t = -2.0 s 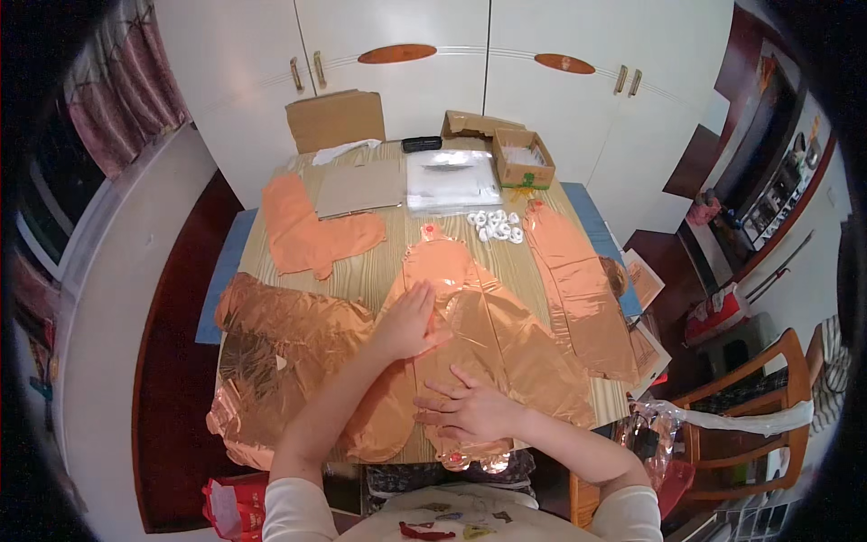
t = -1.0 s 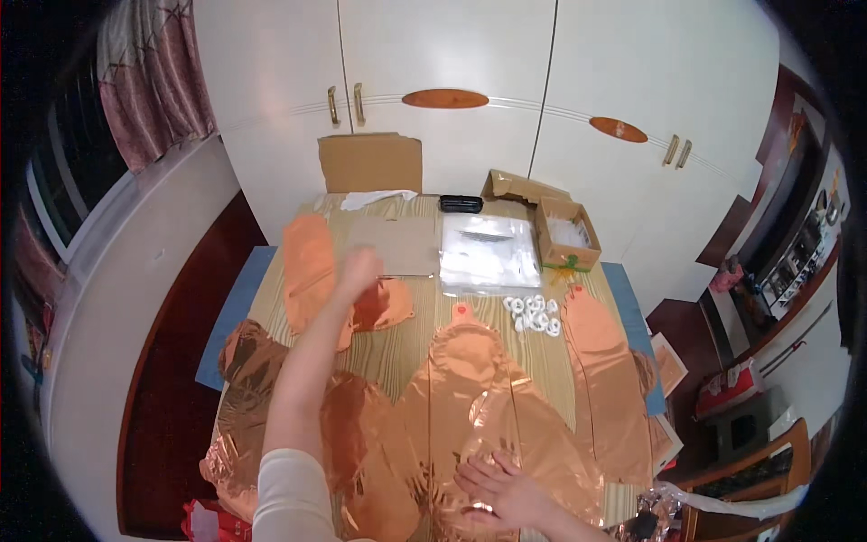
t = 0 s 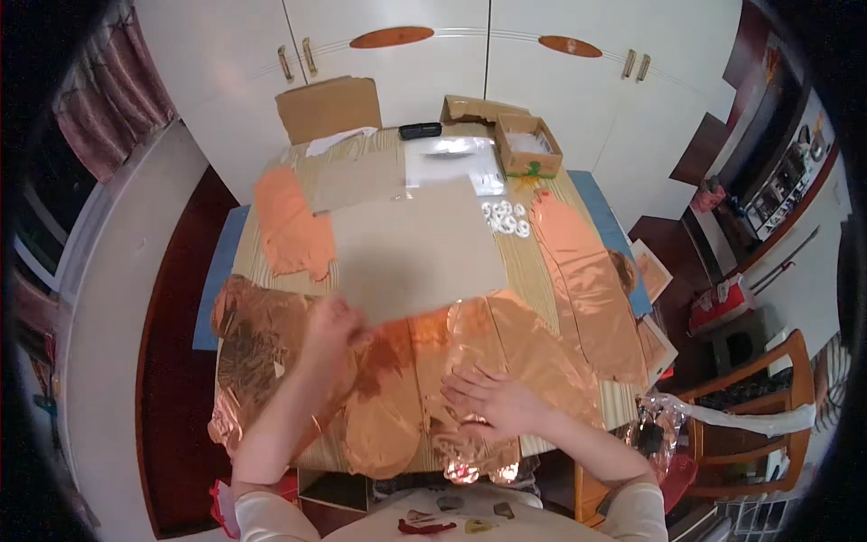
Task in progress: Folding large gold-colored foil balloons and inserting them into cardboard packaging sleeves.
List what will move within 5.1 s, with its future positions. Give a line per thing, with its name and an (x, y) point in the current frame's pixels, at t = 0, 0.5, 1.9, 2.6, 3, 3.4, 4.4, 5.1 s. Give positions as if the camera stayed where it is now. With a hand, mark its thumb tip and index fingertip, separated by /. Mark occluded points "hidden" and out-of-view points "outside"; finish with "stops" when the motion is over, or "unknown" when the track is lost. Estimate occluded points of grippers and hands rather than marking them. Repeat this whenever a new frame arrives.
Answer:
long copper-gold foil balloon: (458, 350) (458, 350) (458, 350) (464, 401) (466, 392) (456, 334) stops
printed cardboard card with gray back: (415, 252) (452, 343) stops
left hand: (363, 307)/(357, 302) (388, 376)/(377, 364) (416, 385)/(431, 370) (419, 389)/(433, 371) (414, 394)/(431, 373) (428, 390)/(420, 374) (421, 378)/(412, 371) (420, 374)/(409, 371)
right hand: (465, 428)/(447, 394) (510, 374)/(495, 355) (506, 436)/(484, 425) (502, 420)/(480, 410) (495, 404)/(483, 384) (480, 351)/(483, 346) (493, 365)/(497, 322) (489, 355)/(493, 337)

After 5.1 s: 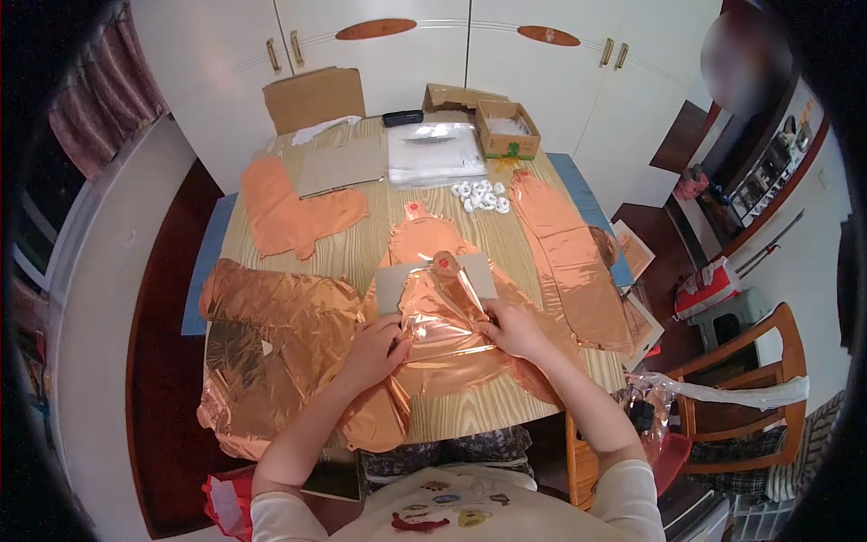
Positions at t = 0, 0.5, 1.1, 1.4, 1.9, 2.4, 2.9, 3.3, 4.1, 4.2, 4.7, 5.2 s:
left hand: (408, 346)/(398, 343) (408, 349)/(399, 347) (407, 347)/(397, 344) (434, 361)/(423, 338) (466, 403)/(464, 349) (468, 407)/(466, 350) (469, 408)/(466, 350) (468, 407)/(466, 349) (421, 349)/(394, 308) (412, 353)/(391, 319) (413, 359)/(399, 351) (411, 353)/(397, 350)
right hand: (476, 327)/(480, 310) (476, 333)/(485, 323) (473, 330)/(484, 316) (474, 330)/(484, 314) (470, 326)/(480, 309) (468, 292)/(469, 262) (472, 279)/(470, 258) (471, 299)/(477, 279) (478, 341)/(482, 327) (477, 341)/(480, 328) (481, 344)/(487, 331) (478, 339)/(483, 311)

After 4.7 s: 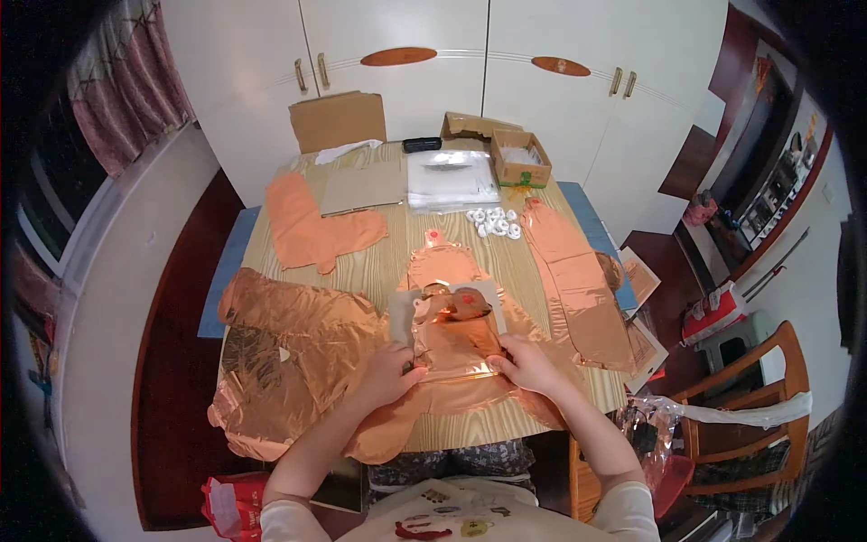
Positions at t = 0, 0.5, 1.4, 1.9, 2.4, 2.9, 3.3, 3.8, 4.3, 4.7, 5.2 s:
left hand: (425, 373)/(412, 366) (423, 367)/(410, 364) (475, 409)/(469, 370) (476, 420)/(475, 368) (476, 421)/(472, 368) (479, 423)/(472, 363) (477, 424)/(465, 368) (486, 428)/(478, 372) unknown
right hand: (491, 361)/(496, 350) (488, 357)/(493, 330) (487, 361)/(485, 328) (481, 330)/(483, 299) (473, 334)/(463, 311) (477, 341)/(476, 308) (478, 342)/(480, 307) (450, 308)/(445, 295) (427, 277)/(421, 271) (446, 254)/(439, 231) (434, 367)/(420, 339)

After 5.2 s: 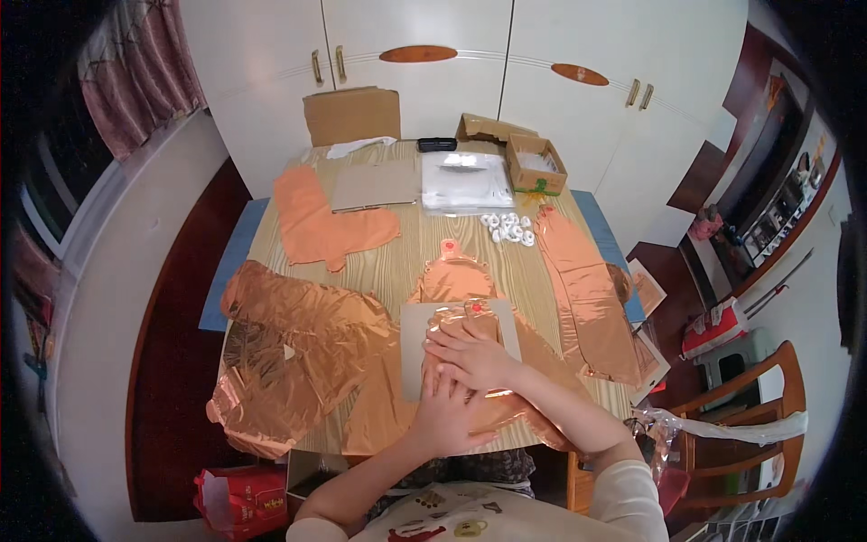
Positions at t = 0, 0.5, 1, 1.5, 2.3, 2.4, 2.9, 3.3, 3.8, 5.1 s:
long copper-gold foil balloon: (465, 341) (466, 341) (467, 341) (464, 338) (459, 311) (459, 311) (458, 303) (456, 301) (457, 297) (458, 306)
printed cardboard card with gray back: (461, 348) (461, 348) (465, 344) (523, 237) (462, 382) (460, 382) (464, 379) (463, 375) (464, 377) (463, 384)
right hand: (442, 371)/(429, 342) (486, 296)/(490, 274) (500, 298)/(499, 288) (593, 244)/(591, 235) (515, 431)/(504, 425) (512, 412)/(505, 396) (480, 306)/(490, 270) (482, 302)/(486, 267) (484, 286)/(491, 262) (479, 326)/(477, 318)

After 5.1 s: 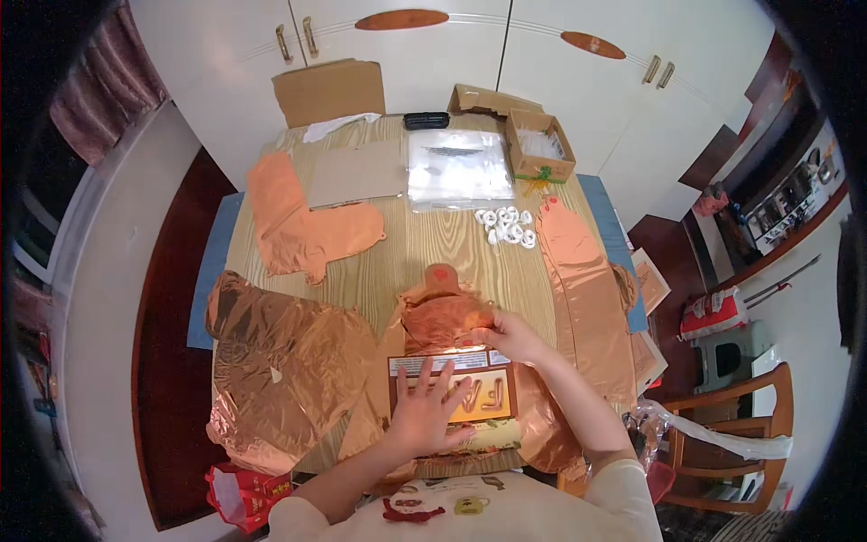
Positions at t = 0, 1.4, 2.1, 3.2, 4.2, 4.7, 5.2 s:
long copper-gold foil balloon: (447, 322) (443, 392) (448, 399) (454, 406) (450, 406) (444, 406) (437, 403)
printed cardboard card with gray back: (454, 401) (452, 410) (453, 417) stops
left hand: (471, 430)/(466, 382) (452, 440)/(456, 397) (446, 426)/(449, 377) (442, 423)/(449, 377) (445, 423)/(450, 374) (443, 421)/(441, 369) (414, 414)/(405, 367)
right hand: (470, 339)/(469, 328) (483, 389)/(468, 380) (484, 410)/(470, 398) (486, 476)/(467, 462) (476, 434)/(477, 414) (456, 400)/(467, 362) (454, 410)/(475, 361)

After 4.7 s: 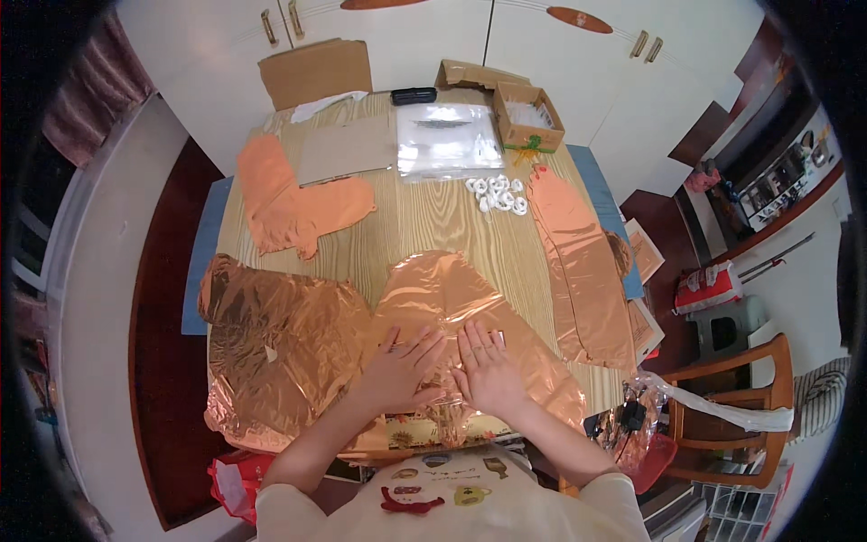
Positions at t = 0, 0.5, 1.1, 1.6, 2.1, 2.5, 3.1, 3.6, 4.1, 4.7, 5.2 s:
left hand: (442, 393)/(438, 339) (413, 385)/(402, 338) (448, 370)/(464, 336) (447, 364)/(464, 335) (447, 363)/(464, 332) (447, 363)/(464, 333) (446, 365)/(464, 334) (455, 387)/(468, 338) (455, 396)/(458, 330) (443, 395)/(433, 332) (412, 384)/(397, 332)
right hand: (455, 371)/(465, 331) (453, 381)/(473, 329) (455, 417)/(466, 363) (456, 395)/(459, 373) (451, 400)/(453, 388) (444, 404)/(449, 385) (464, 403)/(459, 395) (454, 443)/(457, 399) (463, 377)/(470, 339) (464, 392)/(473, 335) (462, 389)/(472, 335)

